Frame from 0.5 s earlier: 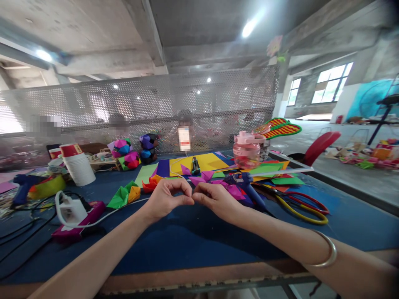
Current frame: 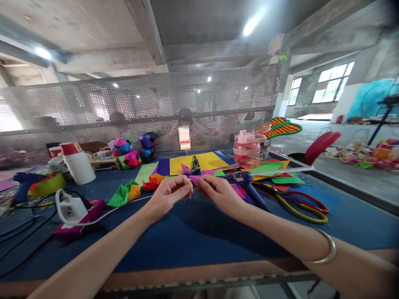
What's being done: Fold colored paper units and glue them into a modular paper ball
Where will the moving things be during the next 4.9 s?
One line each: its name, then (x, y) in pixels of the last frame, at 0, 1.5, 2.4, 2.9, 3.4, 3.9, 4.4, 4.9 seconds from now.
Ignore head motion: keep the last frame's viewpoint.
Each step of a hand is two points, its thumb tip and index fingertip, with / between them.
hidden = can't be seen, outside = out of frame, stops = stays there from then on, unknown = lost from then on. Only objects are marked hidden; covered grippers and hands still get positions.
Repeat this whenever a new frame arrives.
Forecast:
left hand: (193, 185)/(191, 195) (196, 194)/(195, 193) (187, 181)/(189, 183) (194, 193)/(196, 192) (196, 198)/(189, 197) (194, 194)/(192, 195) (187, 248)/(187, 239) (172, 264)/(190, 267)
right hand: (197, 181)/(202, 193) (193, 193)/(193, 192) (190, 221)/(192, 237) (192, 194)/(194, 206) (193, 195)/(195, 206) (195, 186)/(196, 200) stops

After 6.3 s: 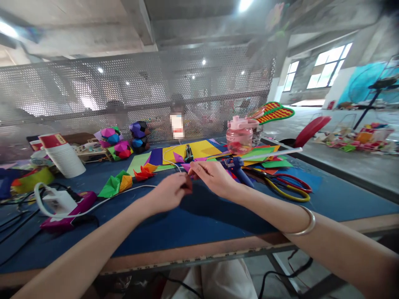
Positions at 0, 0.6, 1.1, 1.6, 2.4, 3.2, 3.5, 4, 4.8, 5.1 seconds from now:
left hand: (186, 190)/(189, 193) (177, 186)/(176, 188) (171, 175)/(168, 180) (91, 157)/(108, 169) (184, 185)/(186, 185) (183, 187)/(188, 187) (182, 187)/(188, 187) (180, 188)/(187, 191) (168, 174)/(170, 179) (173, 176)/(169, 190)
right hand: (191, 164)/(190, 178) (190, 166)/(191, 180) (190, 166)/(191, 181) (189, 169)/(190, 183) (188, 186)/(195, 193) (190, 184)/(192, 192) (190, 184)/(189, 197) (189, 186)/(186, 203) (187, 179)/(185, 198) (188, 178)/(186, 196)

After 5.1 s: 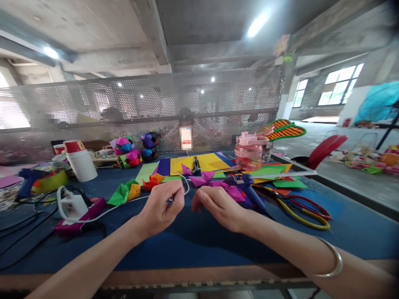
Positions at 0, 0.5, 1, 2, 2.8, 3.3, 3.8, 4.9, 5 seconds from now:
purple folded paper unit: (198, 180) (198, 180) (198, 180) (198, 180) (198, 180) (198, 180) (198, 180) (197, 168) (200, 177)
left hand: (183, 190)/(178, 204) outside (198, 196)/(198, 194) (198, 207)/(190, 209) (191, 198)/(191, 203) (189, 188)/(190, 198) (198, 209)/(194, 218) (190, 174)/(192, 174) (190, 184)/(198, 185)
right hand: (198, 193)/(194, 212) (196, 203)/(201, 205) (197, 204)/(200, 203) (195, 202)/(204, 202) (195, 198)/(203, 200) (194, 202)/(202, 202) (200, 198)/(195, 200) (204, 177)/(199, 194) (208, 169)/(197, 189)

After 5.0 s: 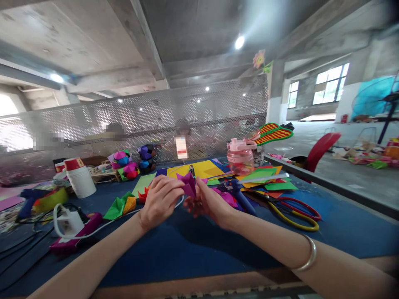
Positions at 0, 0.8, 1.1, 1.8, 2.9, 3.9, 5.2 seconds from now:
purple folded paper unit: (188, 185) (189, 192) (189, 196) (189, 198) (195, 198) (183, 192) (180, 199)
purple folded paper unit: (179, 180) (179, 180) (179, 180) (179, 179) (189, 197) (179, 191) (174, 204)
left hand: (179, 193)/(185, 194) (184, 195)/(182, 191) (187, 199)/(190, 204) (176, 176)/(179, 176) (183, 210)/(192, 206) (180, 202)/(183, 202) (178, 201)/(179, 196)
right hand: (195, 177)/(186, 197) (188, 192)/(184, 193) (189, 197)/(181, 195) (191, 200)/(188, 199) (191, 199)/(191, 197) (180, 202)/(180, 190) (179, 203)/(184, 201)

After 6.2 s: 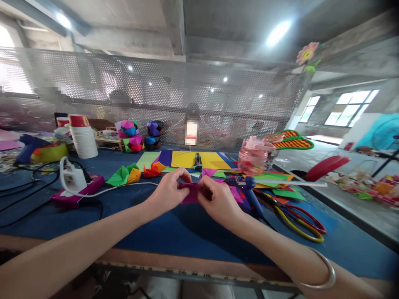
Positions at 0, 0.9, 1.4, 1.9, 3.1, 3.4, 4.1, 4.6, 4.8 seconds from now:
left hand: (188, 189)/(192, 183) (193, 185)/(193, 182) (193, 188)/(192, 185) (192, 192)/(191, 189) (197, 186)/(196, 186) (194, 184)/(195, 186) (188, 182)/(191, 186) (195, 186)/(196, 189) (193, 183)/(194, 188)
right hand: (199, 193)/(200, 195) (195, 186)/(199, 195) (196, 187)/(199, 195) (196, 190)/(194, 188) (198, 186)/(196, 190) (198, 183)/(199, 189) (192, 184)/(196, 192) (199, 188)/(203, 196) (198, 187)/(197, 193)

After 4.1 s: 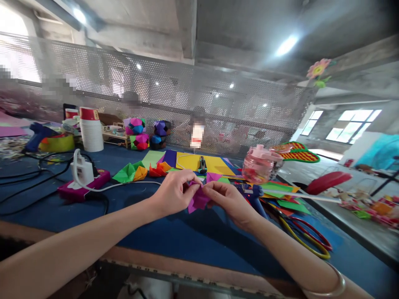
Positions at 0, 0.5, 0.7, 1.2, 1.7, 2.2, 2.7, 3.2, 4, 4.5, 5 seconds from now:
purple folded paper unit: (201, 198) (202, 202) (203, 201) (202, 200) (201, 204) (203, 202) (207, 186) (208, 184) (205, 192) (201, 193) (206, 196)
purple folded paper unit: (195, 199) (198, 203) (198, 203) (198, 201) (197, 205) (200, 204) (201, 187) (202, 184) (200, 193) (196, 194) (200, 197)
left hand: (199, 185)/(201, 189) (205, 190)/(205, 193) (202, 187)/(202, 192) (199, 189)/(201, 191) (198, 191)/(199, 194) (199, 191)/(200, 197) (200, 179)/(200, 180) (200, 185)/(202, 179) (204, 182)/(204, 181) (201, 184)/(202, 184) (200, 186)/(202, 187)
right hand: (203, 188)/(205, 196) (208, 193)/(212, 201) (207, 191)/(206, 197) (208, 192)/(208, 197) (208, 194)/(208, 199) (206, 192)/(204, 196) (205, 185)/(205, 181) (212, 186)/(210, 187) (211, 188)/(204, 185) (208, 192)/(202, 191) (208, 188)/(205, 189)

